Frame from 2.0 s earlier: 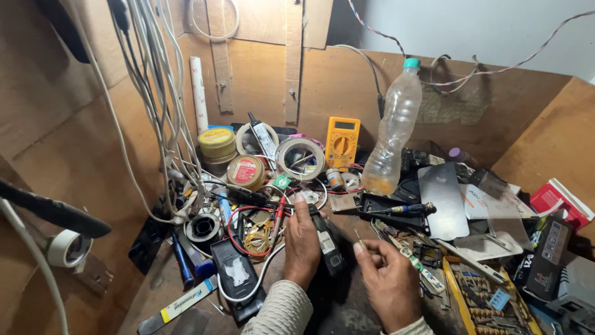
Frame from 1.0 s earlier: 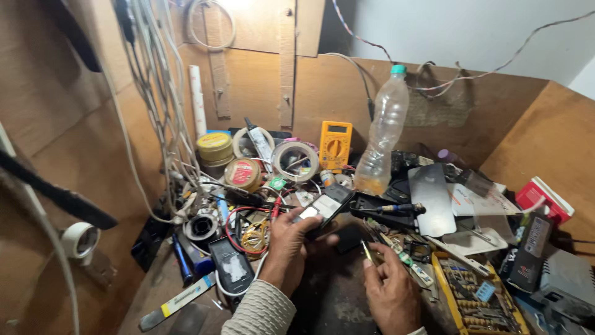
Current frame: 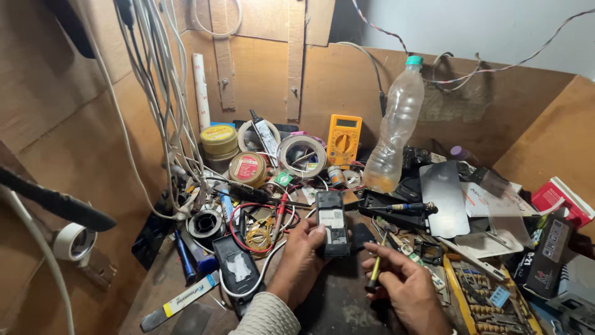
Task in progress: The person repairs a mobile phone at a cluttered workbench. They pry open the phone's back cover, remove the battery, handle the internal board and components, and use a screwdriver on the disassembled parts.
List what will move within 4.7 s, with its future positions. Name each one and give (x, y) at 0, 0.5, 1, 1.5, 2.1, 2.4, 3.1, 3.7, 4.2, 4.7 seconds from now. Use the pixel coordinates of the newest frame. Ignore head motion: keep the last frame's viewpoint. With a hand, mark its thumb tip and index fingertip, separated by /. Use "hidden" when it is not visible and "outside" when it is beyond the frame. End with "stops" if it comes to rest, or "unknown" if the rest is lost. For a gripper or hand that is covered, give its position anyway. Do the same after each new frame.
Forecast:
thin yellow-green screwdriver: (377, 266) (374, 265) (366, 245) stops
flat metal pry tool with yellow, white and blue label: (184, 300) (184, 300) (184, 300) (184, 300) (184, 300) (165, 309) (290, 266) (377, 236) (367, 239) hidden
left hand: (322, 227)/(331, 217) (324, 235)/(325, 221) (321, 230)/(322, 221) (328, 231)/(330, 222) (333, 230)/(335, 217) (334, 232)/(336, 221) stops
right hand: (379, 273)/(368, 247) (369, 259)/(363, 248) (410, 242)/(407, 231) (391, 244)/(392, 238) (239, 276)/(234, 265) (186, 301)/(187, 287) (297, 206)/(298, 189) (363, 226)/(369, 225) (353, 229)/(356, 213) (349, 231)/(350, 217)

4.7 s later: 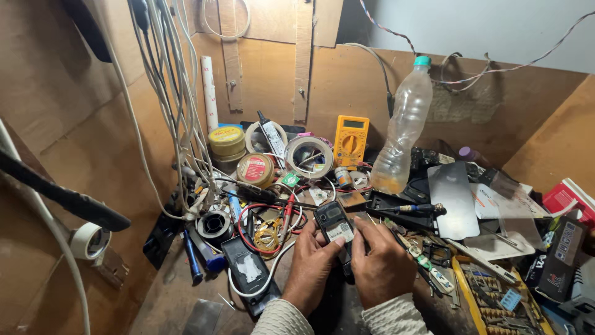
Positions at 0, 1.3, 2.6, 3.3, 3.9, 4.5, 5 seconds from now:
flat metal pry tool with yellow, white and blue label: hidden (381, 252) (378, 261) hidden hidden hidden (380, 233)
left hand: (342, 237)/(337, 219) (339, 235)/(334, 219) (339, 238)/(333, 216) (343, 243)/(326, 204) (346, 244)/(328, 204) (346, 246)/(329, 206) (342, 238)/(333, 214)
right hand: (356, 232)/(357, 219) (365, 239)/(368, 228) (366, 242)/(364, 239) (359, 224)/(359, 214) (355, 218)/(359, 208) (355, 217)/(355, 213) (371, 226)/(371, 216)

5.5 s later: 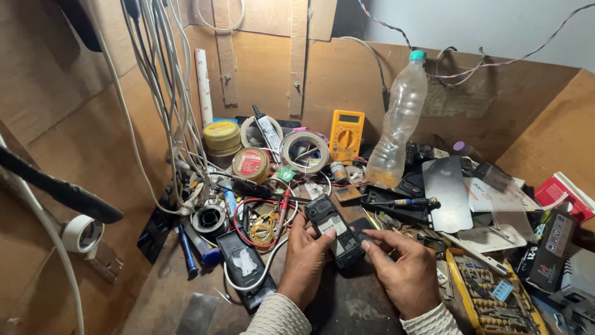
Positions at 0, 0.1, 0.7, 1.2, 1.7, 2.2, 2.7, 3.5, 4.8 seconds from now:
black mobile phone: (334, 231) (334, 231) (335, 232) (332, 231) (331, 215) (332, 226) (337, 237) stops
flat metal pry tool with yellow, white and blue label: hidden hidden hidden (386, 267) (404, 269) (402, 266) (367, 228) hidden hidden
left hand: (333, 230)/(321, 207) (333, 230)/(322, 207) (334, 231)/(324, 205) (331, 228)/(324, 208) (333, 228)/(330, 195) (322, 218)/(317, 211) (326, 225)/(320, 205) stops
right hand: (366, 244)/(366, 231) (365, 245)/(367, 231) (363, 244)/(364, 233) (373, 240)/(369, 236) (392, 245)/(391, 243) (393, 240)/(391, 238) (362, 228)/(364, 214) (340, 218)/(340, 208) (341, 213)/(344, 204)

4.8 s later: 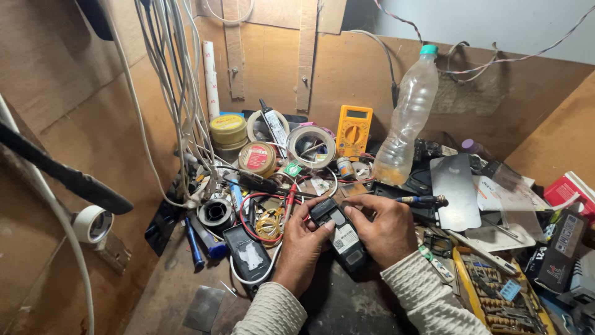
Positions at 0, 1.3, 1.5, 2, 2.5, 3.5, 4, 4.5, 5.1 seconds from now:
flat metal pry tool with yellow, white and blue label: hidden (368, 223) (359, 219) hidden hidden (389, 247) (380, 241) (379, 237) (378, 232)
right hand: (347, 209)/(349, 200) (346, 206)/(343, 204) (353, 210)/(352, 204) (363, 226)/(362, 217) (360, 230)/(359, 220) (369, 225)/(365, 225) (372, 238)/(374, 229) (370, 241)/(370, 226) (363, 234)/(368, 222)

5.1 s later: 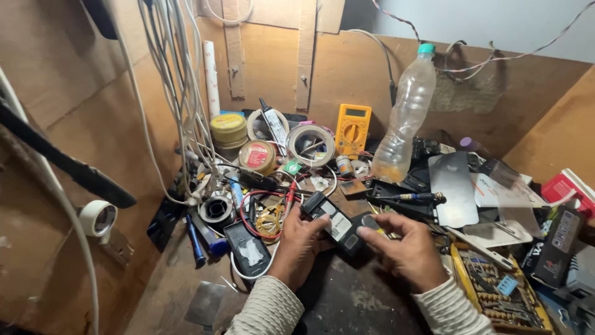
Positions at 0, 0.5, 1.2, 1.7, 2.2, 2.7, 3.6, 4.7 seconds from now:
black mobile phone: (334, 225) (338, 223) (337, 223) (337, 222) (341, 226) (340, 225) (342, 229) (323, 206)
flat metal pry tool with yellow, white and blue label: (377, 230) (373, 241) (377, 237) (382, 235) (387, 236) (437, 219) (422, 241) (417, 234)
black plastic phone back frame: hidden hidden hidden (339, 224) (343, 226) (390, 195) (386, 214) (380, 214)
left hand: (326, 215)/(322, 201) (306, 201)/(320, 187) (306, 199)/(322, 188) (303, 199)/(322, 190) (323, 212)/(323, 193) (325, 215)/(322, 195) (335, 216)/(325, 204) (330, 213)/(306, 196)
right hand: (362, 231)/(368, 220) (339, 250)/(365, 227) (343, 252)/(357, 228) (352, 242)/(365, 233) (366, 233)/(369, 227) (411, 216)/(415, 216) (398, 229)/(416, 228) (400, 225)/(414, 221)

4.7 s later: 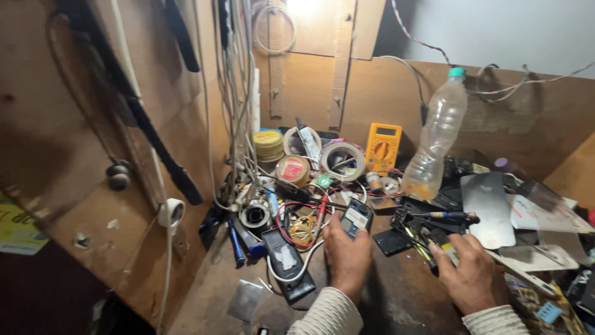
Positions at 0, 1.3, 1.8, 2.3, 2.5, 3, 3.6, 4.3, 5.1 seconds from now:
black mobile phone: (354, 221) (357, 233) (357, 233) (357, 233) (357, 233) (358, 233) (355, 223) stops
flat metal pry tool with yellow, white and blue label: (453, 256) (432, 247) stops
white charging cable: hidden hidden (373, 306) (386, 293) (381, 295) (380, 296) (383, 301) (380, 297) (384, 310)
left hand: (361, 229)/(337, 211) (329, 334)/(322, 326) outside/(344, 331) (339, 227)/(325, 225) (351, 231)/(330, 221) (346, 231)/(337, 228) (359, 232)/(356, 224) (369, 236)/(357, 227) (374, 242)/(363, 235)
right hand: (433, 245)/(449, 242) (423, 242)/(436, 223) (396, 285)/(369, 291) (398, 256)/(381, 262) (390, 260)/(376, 263) (387, 263)/(381, 269) (381, 262)/(373, 266) (384, 259)/(380, 259) (380, 261)/(383, 258)

